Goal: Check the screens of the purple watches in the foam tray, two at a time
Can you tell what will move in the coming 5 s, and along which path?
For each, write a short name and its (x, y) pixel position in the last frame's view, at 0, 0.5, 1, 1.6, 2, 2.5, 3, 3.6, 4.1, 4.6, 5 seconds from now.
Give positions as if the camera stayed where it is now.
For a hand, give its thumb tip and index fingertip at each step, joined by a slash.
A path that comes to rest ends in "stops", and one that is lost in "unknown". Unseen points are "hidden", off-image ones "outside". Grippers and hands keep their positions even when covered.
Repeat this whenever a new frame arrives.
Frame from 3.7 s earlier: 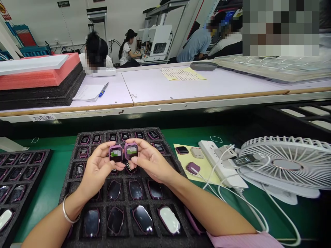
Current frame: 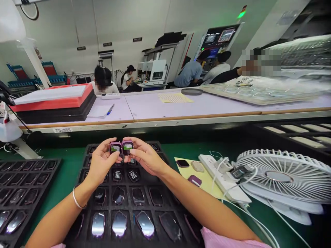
purple smartwatch: (115, 149) (118, 157) (119, 158) (118, 156) (119, 159) (134, 163) (153, 174) (151, 176) hidden hidden hidden
purple smartwatch: (127, 147) (129, 155) (130, 155) (131, 153) (132, 155) (149, 162) (168, 174) (167, 174) (167, 174) (167, 174) hidden
purple smartwatch: (100, 196) (100, 196) (100, 196) (100, 196) (100, 196) (100, 196) (100, 196) (102, 195) (114, 162) (118, 160) (114, 150)
purple smartwatch: (118, 196) (118, 196) (118, 196) (118, 196) (118, 196) (118, 196) (118, 196) (118, 196) (131, 163) (129, 160) (126, 151)
left hand: (121, 151)/(116, 139) (122, 159)/(119, 150) (120, 161)/(119, 150) (120, 161)/(117, 149) (117, 157)/(119, 152) (140, 172)/(137, 156) (157, 184)/(155, 168) (102, 198)/(98, 195) (119, 165)/(118, 157) (123, 163)/(121, 154) (121, 153)/(118, 145)
right hand: (128, 151)/(124, 140) (129, 158)/(125, 150) (130, 162)/(126, 151) (133, 161)/(128, 148) (129, 159)/(128, 150) (151, 170)/(145, 154) (170, 182)/(161, 168) (115, 204)/(122, 192) (129, 162)/(125, 158) (132, 163)/(126, 154) (131, 153)/(124, 146)

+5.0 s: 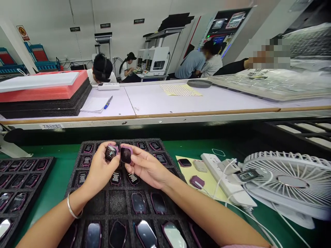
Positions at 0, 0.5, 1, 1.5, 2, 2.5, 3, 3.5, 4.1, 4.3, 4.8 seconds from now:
purple smartwatch: (111, 153) (111, 157) (112, 158) (111, 158) (112, 158) (111, 161) (111, 161) (111, 161) (118, 160) (119, 162) (120, 163)
purple smartwatch: (126, 155) (128, 160) (130, 160) (129, 160) (129, 160) (129, 164) (128, 164) (128, 161) (133, 159) (134, 160) (134, 161)
left hand: (120, 156)/(116, 146) (118, 159)/(116, 148) (119, 160)/(116, 148) (118, 159)/(115, 148) (119, 161)/(116, 149) (119, 163)/(116, 151) (120, 164)/(116, 152) (121, 163)/(116, 150) (118, 160)/(118, 150) (120, 163)/(119, 153) (121, 165)/(119, 155)
right hand: (131, 158)/(123, 147) (134, 162)/(125, 149) (135, 161)/(125, 149) (135, 162)/(124, 150) (135, 162)/(124, 150) (134, 164)/(124, 152) (134, 166)/(123, 153) (134, 161)/(124, 150) (133, 163)/(128, 150) (133, 164)/(129, 152) (132, 163)/(128, 153)

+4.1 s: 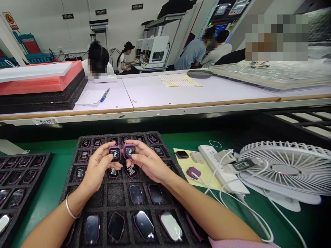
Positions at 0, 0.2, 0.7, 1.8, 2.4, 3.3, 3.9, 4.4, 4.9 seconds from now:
purple smartwatch: (115, 154) (115, 155) (116, 156) (117, 158) (116, 158) (117, 157) (116, 155) outside (110, 162)
purple smartwatch: (129, 152) (130, 153) (131, 154) (131, 156) (130, 156) (130, 157) (130, 154) (131, 167) (149, 211)
left hand: (115, 154)/(115, 144) (116, 156)/(116, 147) (118, 159)/(116, 149) (114, 153)/(117, 149) (116, 157)/(117, 149) (117, 159)/(118, 149) (119, 160)/(117, 145) unknown
right hand: (130, 156)/(125, 143) (130, 157)/(126, 145) (129, 156)/(125, 147) (129, 153)/(125, 149) (126, 162)/(124, 149) (128, 162)/(124, 151) (128, 161)/(124, 147) (130, 183)/(125, 154) (151, 229)/(134, 184)

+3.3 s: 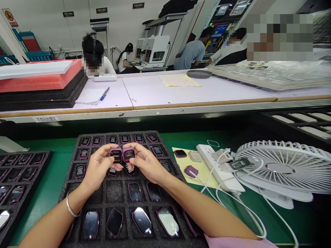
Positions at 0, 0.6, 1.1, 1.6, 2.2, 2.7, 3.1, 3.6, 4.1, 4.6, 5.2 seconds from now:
purple smartwatch: (116, 155) (115, 153) (129, 238) (110, 158) (111, 146) (112, 148) (114, 147) (114, 149) stops
purple smartwatch: (129, 154) (129, 152) (130, 164) (146, 204) (130, 145) (128, 148) stops
right hand: (127, 160)/(123, 148) (127, 158)/(124, 145) (129, 179)/(124, 151) (148, 222)/(132, 179) (131, 142)/(127, 139) (129, 145)/(125, 139) (128, 151)/(125, 140) (129, 155)/(125, 140) (129, 155)/(125, 140) (130, 157)/(125, 140) (127, 154)/(124, 140)

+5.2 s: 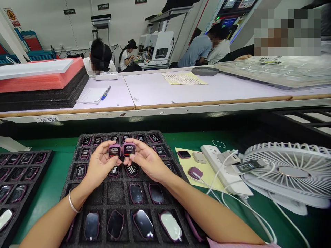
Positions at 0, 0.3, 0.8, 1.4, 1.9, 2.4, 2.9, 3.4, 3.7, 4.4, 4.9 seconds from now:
purple smartwatch: (114, 152) (117, 151) (118, 154) (115, 149) (100, 59) outside (106, 131) (111, 155) (113, 154) (115, 154) (112, 151)
purple smartwatch: (129, 149) (130, 149) (131, 151) (129, 146) (125, 53) outside (125, 125) (126, 152) (127, 151) stops
left hand: (120, 157)/(115, 143) (118, 157)/(116, 142) (118, 155)/(118, 145) (114, 149)/(115, 137) (103, 73)/(99, 40) (112, 23)/outside (115, 137)/(109, 112) (118, 156)/(115, 143) (118, 158)/(115, 143) (115, 157)/(115, 143) (114, 155)/(112, 143)
right hand: (129, 156)/(125, 141) (129, 156)/(126, 141) (127, 156)/(126, 143) (130, 143)/(125, 136) (125, 58)/(120, 39) (134, 16)/outside (127, 137)/(120, 113) (126, 154)/(120, 143) (126, 157)/(122, 143) (128, 159)/(123, 143) (130, 156)/(125, 142)

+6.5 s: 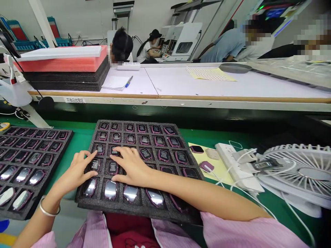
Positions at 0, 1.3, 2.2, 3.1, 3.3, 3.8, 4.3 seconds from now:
purple smartwatch: (96, 165) hidden (102, 155) stops
purple smartwatch: hidden (128, 125) (126, 136) stops
purple smartwatch: hidden (143, 127) (141, 138) stops
left hand: (96, 168)/(99, 152) (139, 127)/(132, 119) (132, 140)/(130, 129) stops
right hand: (113, 177)/(110, 157) (148, 127)/(141, 120) (148, 138)/(138, 130) (149, 140)/(139, 133) stops

